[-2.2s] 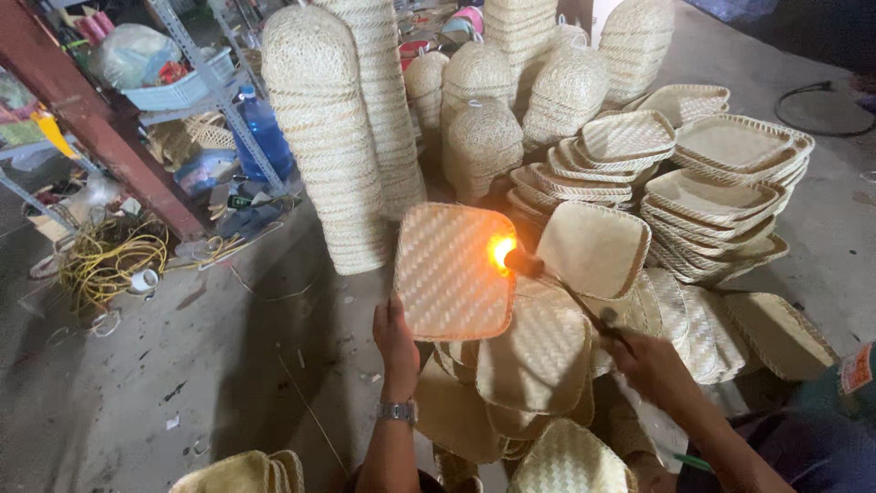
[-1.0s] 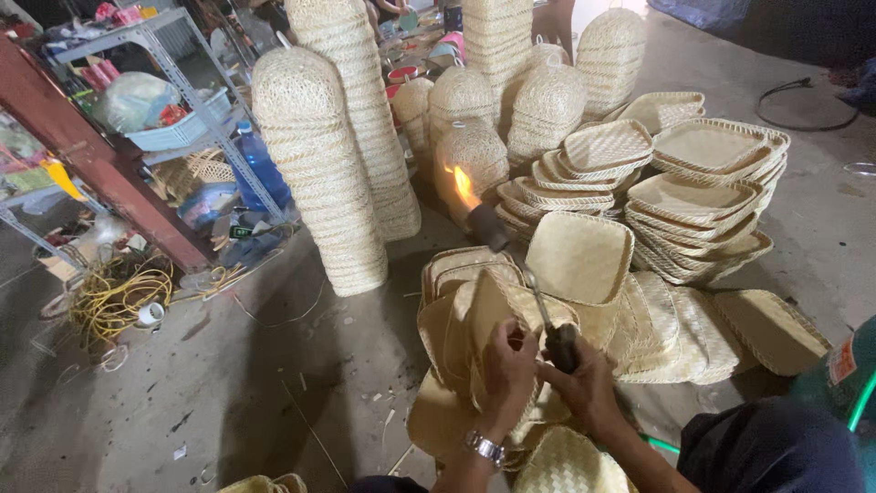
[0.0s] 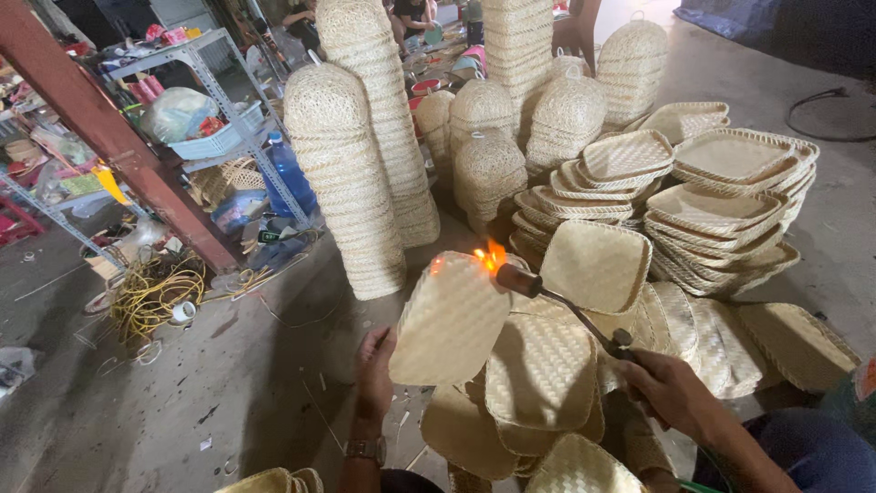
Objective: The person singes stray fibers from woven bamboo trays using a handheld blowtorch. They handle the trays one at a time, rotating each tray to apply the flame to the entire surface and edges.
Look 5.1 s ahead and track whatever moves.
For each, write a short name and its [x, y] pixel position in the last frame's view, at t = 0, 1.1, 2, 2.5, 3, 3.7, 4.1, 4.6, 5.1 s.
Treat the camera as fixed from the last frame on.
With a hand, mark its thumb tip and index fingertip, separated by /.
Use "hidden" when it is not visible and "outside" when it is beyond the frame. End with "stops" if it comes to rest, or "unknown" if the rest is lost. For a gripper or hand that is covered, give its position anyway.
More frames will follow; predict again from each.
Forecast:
handheld gas blowtorch: [589, 326] [598, 322] [600, 333] [610, 309] [641, 267] [565, 362] [587, 354] [589, 347] [583, 289]
square woven bamboo tray: [449, 319] [444, 300] [457, 292] [488, 291] [537, 319] [462, 304] [408, 281] [395, 294] [408, 312]
left hand: [392, 332]/[399, 326] [381, 340]/[393, 329] [398, 344]/[411, 323] [454, 364]/[463, 340] [436, 347]/[454, 344] [399, 324]/[403, 319] [344, 319]/[353, 318] [318, 313]/[331, 337] [330, 314]/[339, 328]
right hand: [619, 362]/[616, 370] [631, 360]/[627, 372] [600, 359]/[599, 365] [594, 346]/[581, 339] [625, 321]/[633, 327] [605, 390]/[594, 376] [627, 398]/[623, 386] [635, 375]/[624, 369] [623, 318]/[614, 317]

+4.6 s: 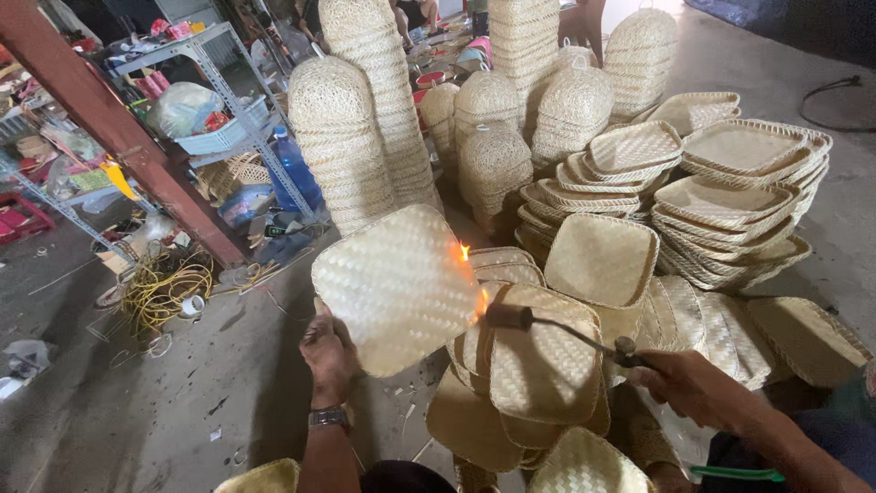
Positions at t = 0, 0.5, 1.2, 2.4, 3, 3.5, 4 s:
handheld gas blowtorch: [591, 342] [585, 284] [567, 288] hidden hidden [581, 296] [653, 272]
square woven bamboo tray: [397, 289] [410, 306] [418, 300] [235, 474] outside outside [260, 477]
left hand: [321, 307]/[334, 331] [333, 308]/[341, 322] [346, 312]/[354, 328] [306, 446]/[299, 434] outside outside [486, 370]/[485, 360]
right hand: [638, 371]/[627, 365] [625, 314]/[617, 312] [607, 318]/[599, 315] unknown

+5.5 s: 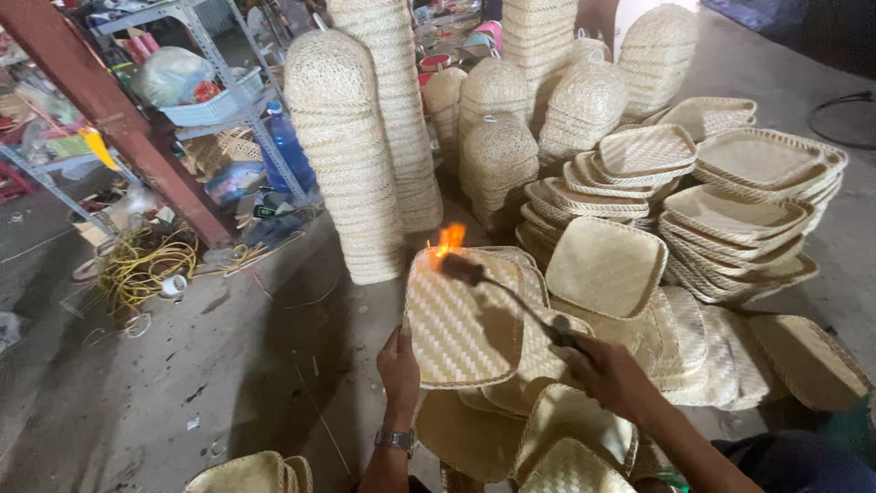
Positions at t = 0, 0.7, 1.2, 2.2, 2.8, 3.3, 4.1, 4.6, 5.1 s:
handheld gas blowtorch: [534, 315] [588, 334] [543, 335] [609, 292] [538, 365] [556, 383] [581, 331] [574, 312] [527, 330]
square woven bamboo tray: [463, 318] [444, 301] [460, 304] [543, 390] [470, 319] [409, 302] [427, 313] [442, 323] [450, 323]
left hand: [405, 328]/[411, 317] [386, 324]/[385, 313] [397, 328]/[410, 333] [464, 338]/[472, 327] [402, 333]/[412, 330] [356, 347]/[368, 343] [362, 335]/[381, 347] [371, 338]/[384, 330] [379, 335]/[393, 329]
right hand: [568, 352]/[555, 342] [621, 383]/[607, 372] [578, 370]/[569, 362] [622, 351]/[628, 354] [576, 405]/[568, 388] [598, 424]/[594, 404] [616, 374]/[612, 365] [605, 352]/[607, 344] [558, 365]/[560, 355]

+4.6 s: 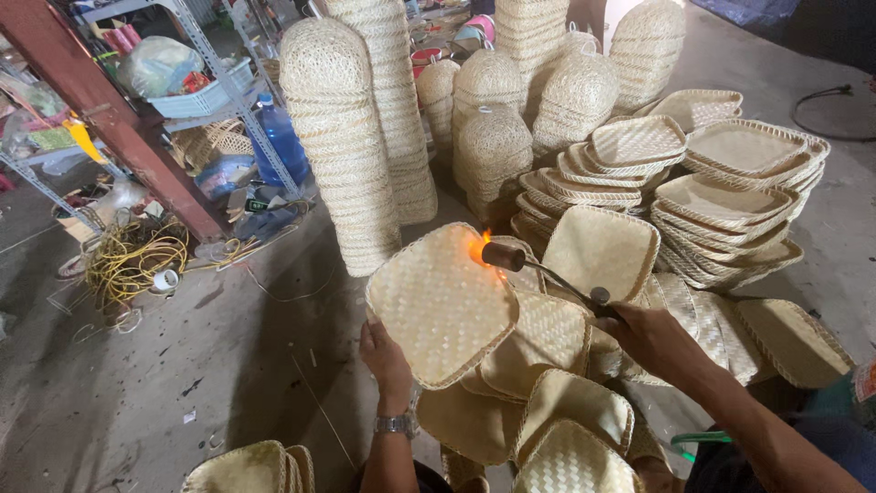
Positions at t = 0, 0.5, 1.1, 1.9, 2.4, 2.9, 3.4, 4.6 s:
handheld gas blowtorch: [572, 289] [527, 307] [526, 345] [598, 257] [576, 287] [555, 301] [563, 331] [603, 320]
square woven bamboo tray: [442, 304] [450, 305] [438, 299] [470, 342] [500, 359] [510, 361] [449, 299] [453, 311]
left hand: [374, 319]/[385, 313] [381, 317]/[393, 312] [368, 314]/[387, 310] [396, 311]/[406, 314] [428, 302]/[436, 300] [505, 309]/[496, 320] [434, 310]/[439, 310] [386, 328]/[397, 327]
right hand: [602, 326]/[604, 319] [558, 340]/[559, 331] [572, 374]/[562, 358] [613, 314]/[623, 304] [576, 348]/[583, 337] [551, 365]/[565, 349] [605, 371]/[591, 362] [626, 360]/[615, 368]

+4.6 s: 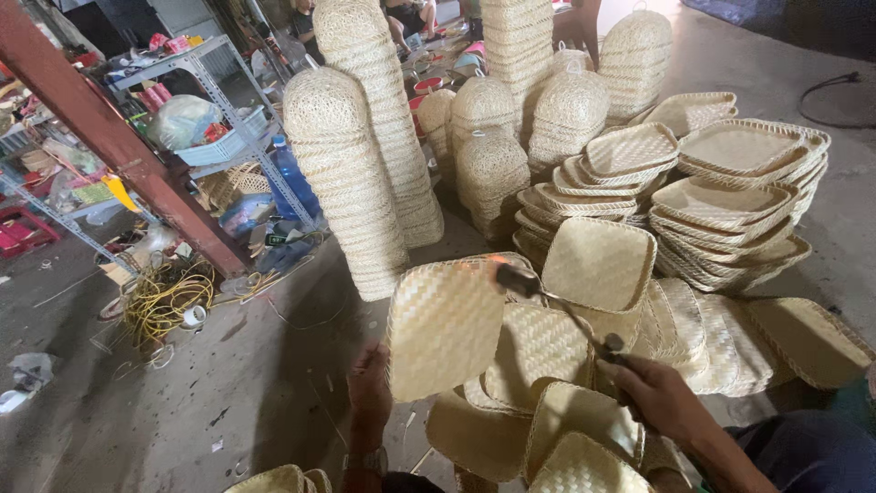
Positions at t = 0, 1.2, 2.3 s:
handheld gas blowtorch: [586, 329] [580, 343] [545, 359]
square woven bamboo tray: [445, 329] [429, 304] [384, 287]
left hand: [382, 349]/[392, 347] [367, 347]/[376, 348] [364, 338]/[373, 322]
right hand: [609, 366]/[602, 375] [618, 376]/[621, 393] [586, 387]/[577, 378]

